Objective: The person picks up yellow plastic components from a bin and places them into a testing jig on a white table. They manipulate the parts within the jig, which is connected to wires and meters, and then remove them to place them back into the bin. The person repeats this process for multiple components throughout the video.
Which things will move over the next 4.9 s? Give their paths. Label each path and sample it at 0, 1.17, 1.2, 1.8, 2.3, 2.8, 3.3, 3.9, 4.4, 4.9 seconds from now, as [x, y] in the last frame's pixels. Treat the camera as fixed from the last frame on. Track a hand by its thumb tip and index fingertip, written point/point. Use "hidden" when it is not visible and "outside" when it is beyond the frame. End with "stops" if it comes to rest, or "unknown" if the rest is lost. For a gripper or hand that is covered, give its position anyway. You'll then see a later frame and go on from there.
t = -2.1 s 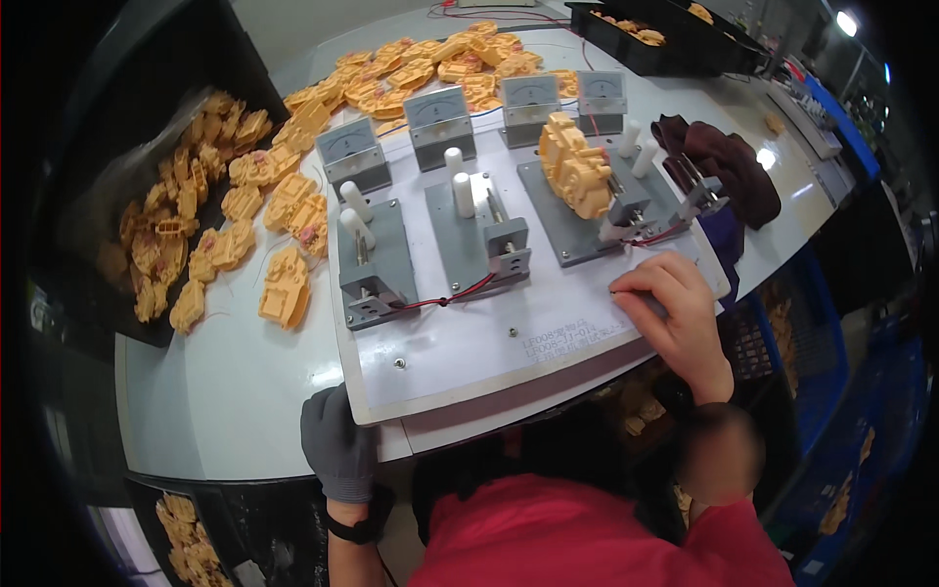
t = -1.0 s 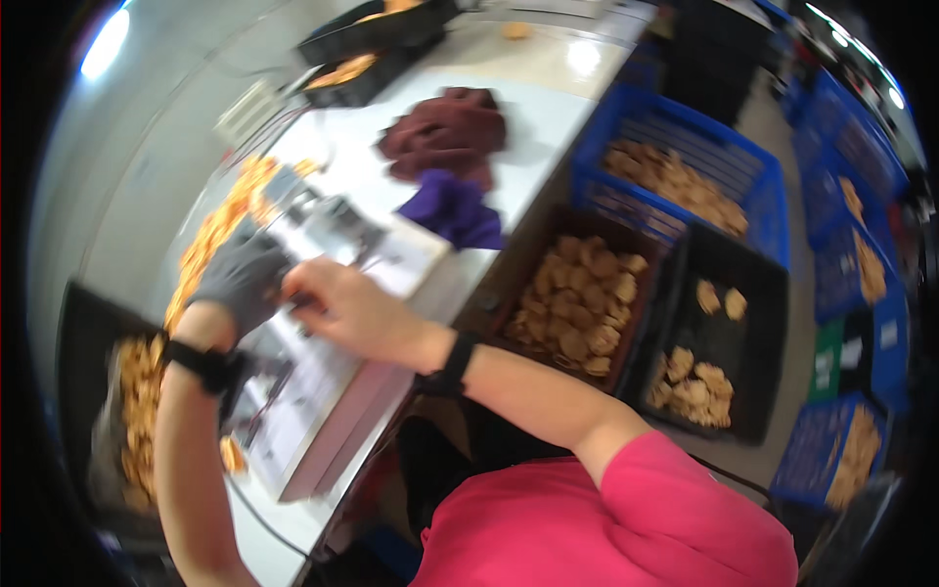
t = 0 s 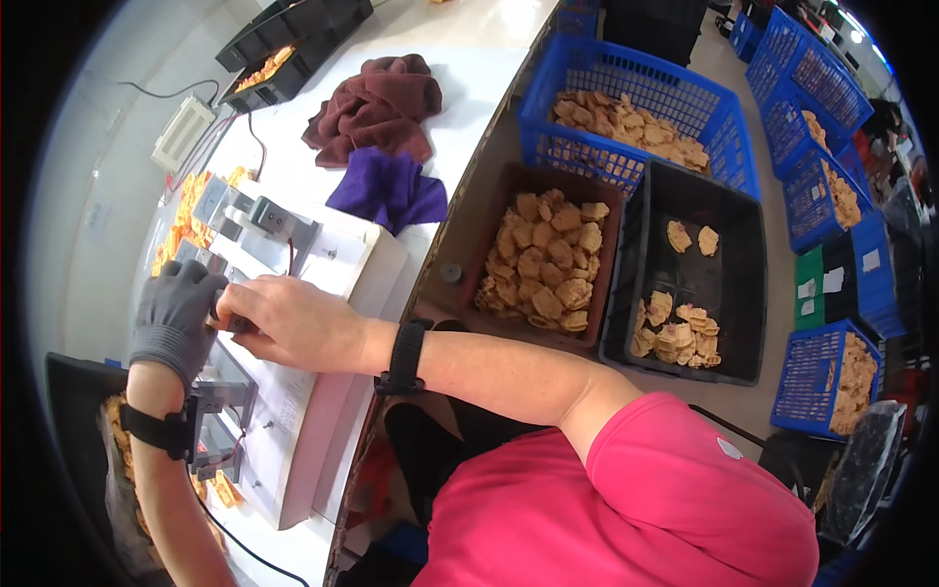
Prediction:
yellow plastic gearbox housing: [214, 308] [204, 300] [206, 299] [215, 299] [234, 293] [236, 287] [246, 284] [240, 285] [251, 298] [143, 395]
gray jig contact slider: [239, 321] [238, 314] [240, 314] [245, 317] [256, 311] [258, 305] [262, 311] [265, 308] [278, 318] [274, 308]
left hand: [211, 313]/[217, 293] [215, 307]/[213, 283] [216, 305]/[215, 281] [212, 299]/[219, 275] [232, 294]/[233, 279] [220, 321]/[237, 260] [221, 302]/[235, 268] [210, 282]/[223, 267] [240, 311]/[240, 290] [168, 427]/[122, 391]
right hand: [241, 338]/[235, 320] [242, 329]/[232, 310] [243, 329]/[233, 309] [245, 331]/[237, 309] [258, 326]/[247, 303] [267, 328]/[247, 291] [265, 335]/[253, 308] [270, 326]/[257, 302] [276, 338]/[264, 314] [280, 326]/[262, 302]

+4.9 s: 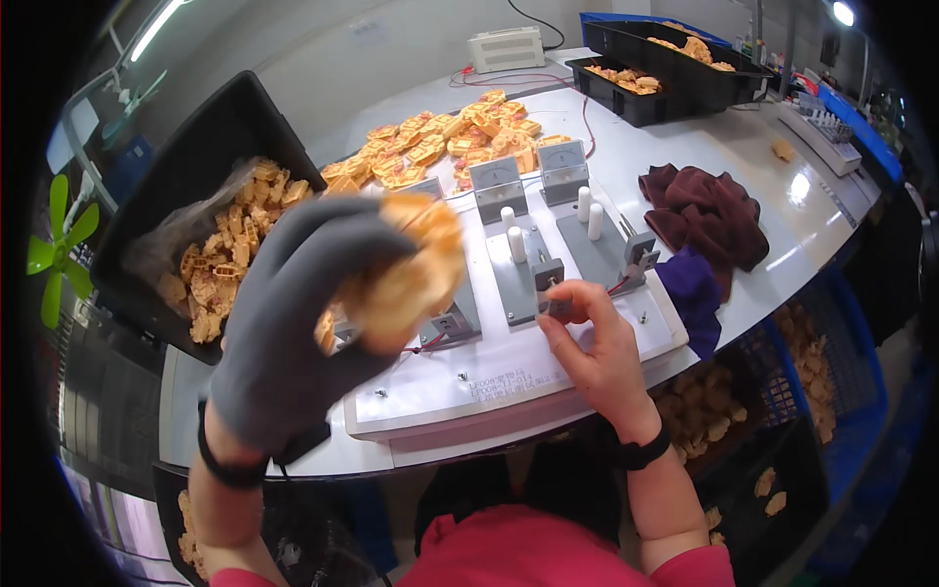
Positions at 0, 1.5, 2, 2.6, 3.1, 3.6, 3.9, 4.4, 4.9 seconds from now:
yellow plastic gearbox housing: [403, 271] hidden [321, 465] [281, 431] [306, 316] [333, 268] [359, 296] [348, 292] [348, 292]
gray jig contact slider: [555, 307] [565, 283] stops
gray jig contact slider: [355, 345] [355, 345] [355, 345] [355, 345] [360, 349] [359, 365] [356, 369] [357, 347] [357, 347]
right hand: [546, 325]/[554, 295] [626, 280]/[629, 284] [638, 277]/[631, 271] [656, 284]/[628, 336] [359, 382]/[365, 331] [357, 390]/[356, 355] [354, 395]/[356, 358] [399, 383]/[399, 370] [397, 376]/[395, 356]

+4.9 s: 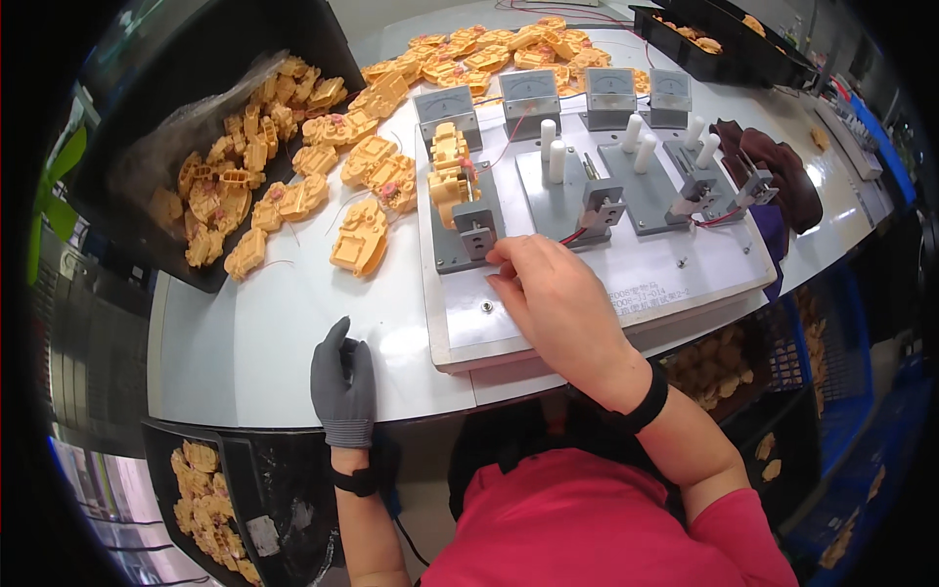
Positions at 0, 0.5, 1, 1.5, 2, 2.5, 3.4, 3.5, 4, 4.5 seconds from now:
yellow plastic gearbox housing: [452, 173] [452, 173] [452, 173] [452, 173] [452, 173] [452, 173] [452, 173] [452, 173] [452, 173] [442, 149]
gray jig contact slider: [477, 238] [477, 238] [477, 238] [477, 238] [477, 238] [477, 238] [477, 238] [477, 238] [477, 238] [467, 259]
left hand: [359, 351]/[345, 323] [354, 356]/[346, 332] [356, 353]/[349, 331] [357, 353]/[347, 332] [355, 354]/[347, 332] [352, 351]/[345, 327] [350, 348]/[343, 326] [349, 347]/[343, 328] [338, 264]/[326, 215] [452, 161]/[436, 111]
right hand: [496, 286]/[500, 259] [502, 289]/[502, 270] [491, 311]/[495, 300] [490, 312]/[497, 302] [491, 305]/[498, 296] [492, 306]/[499, 295] [486, 304]/[496, 298] [484, 307]/[494, 295] [478, 281]/[487, 212] [455, 286]/[457, 245]

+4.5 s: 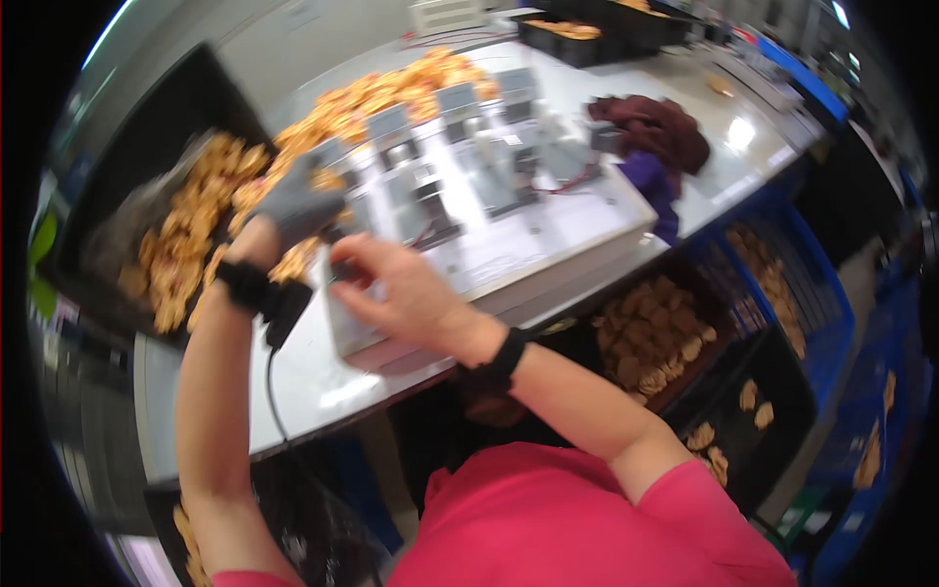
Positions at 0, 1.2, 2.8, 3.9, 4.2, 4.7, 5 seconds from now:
yellow plastic gearbox housing: [330, 191] [625, 355] hidden hidden hidden hidden hidden
yellow plastic gearbox housing: [293, 261] [293, 261] [303, 281] [231, 328] [222, 335] [239, 293] [246, 280]
left hand: [338, 198]/[326, 160] [288, 363]/[285, 345] [318, 269]/[286, 245] [213, 329]/[227, 303] [200, 330]/[227, 294] [246, 315]/[249, 283] [249, 300]/[254, 276]
right hand: [339, 290]/[337, 259] [634, 362]/[624, 361] [542, 391]/[534, 388] [368, 275]/[359, 237] [368, 280]/[358, 237] stops

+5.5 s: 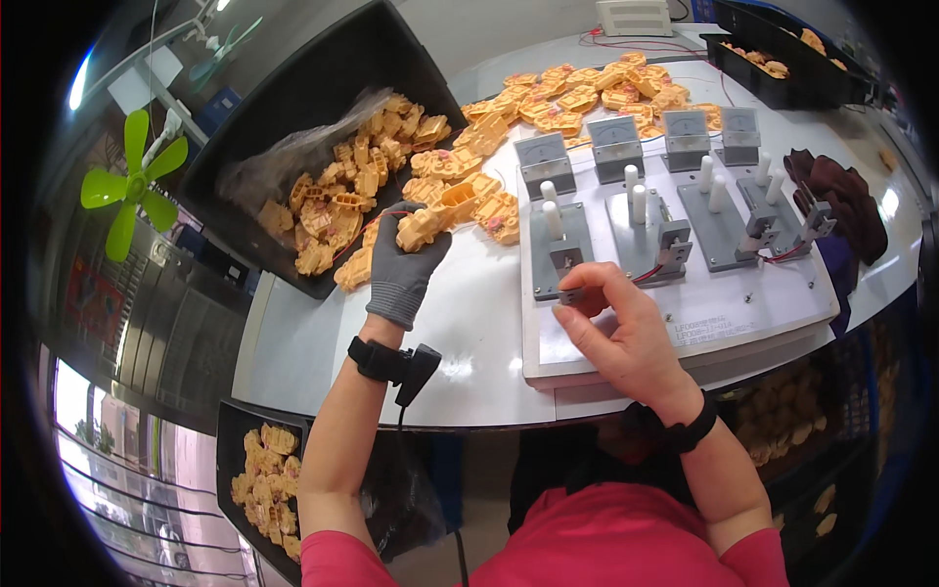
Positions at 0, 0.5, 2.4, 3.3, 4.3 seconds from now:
yellow plastic gearbox housing: [448, 210] [498, 192] [551, 212] stops
yellow plastic gearbox housing: [500, 219] [500, 219] [508, 227] [407, 381] [404, 374]
gray jig contact slider: [574, 295] [566, 296] [563, 272] stops
left hand: [448, 235]/[423, 212] [491, 205]/[497, 177] [523, 253]/[516, 215] [415, 392]/[394, 364] [421, 383]/[396, 362]
right hand: [562, 316]/[568, 288] [559, 314]/[564, 286] [587, 327]/[591, 319] [584, 217]/[578, 175] [548, 234]/[567, 217]

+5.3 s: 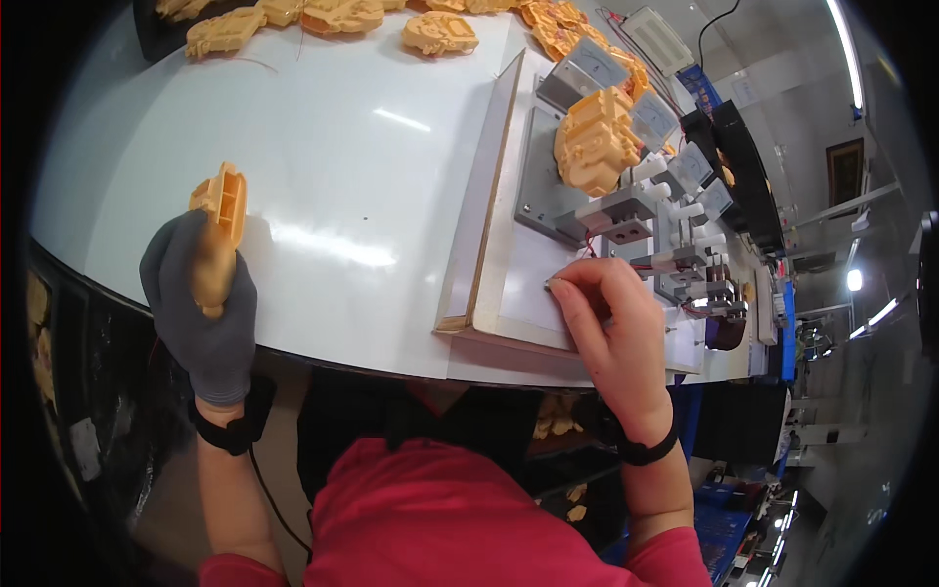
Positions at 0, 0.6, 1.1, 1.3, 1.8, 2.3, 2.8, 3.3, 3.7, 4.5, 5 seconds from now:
yellow plastic gearbox housing: [217, 235] [225, 233] [231, 234] [230, 233] [227, 237] [217, 235] [223, 234] [234, 238] [542, 188] [622, 137] [648, 104]
left hand: [222, 263]/[199, 211] [226, 256]/[203, 209] [232, 266]/[206, 214] [239, 263]/[209, 210] [232, 265]/[199, 211] [221, 264]/[192, 212] [233, 263]/[198, 212] [215, 255]/[198, 191] [500, 203]/[496, 125] [625, 107]/[587, 107] [630, 157]/[636, 61]
right hand: [560, 295]/[571, 277] [647, 133]/[635, 106] [593, 119]/[592, 122] [596, 120]/[597, 118] [614, 122]/[612, 115] [619, 121]/[606, 115] [683, 151]/[664, 140] [686, 370]/[674, 371] [679, 309]/[689, 277] [648, 299]/[671, 266] [644, 294]/[685, 264]

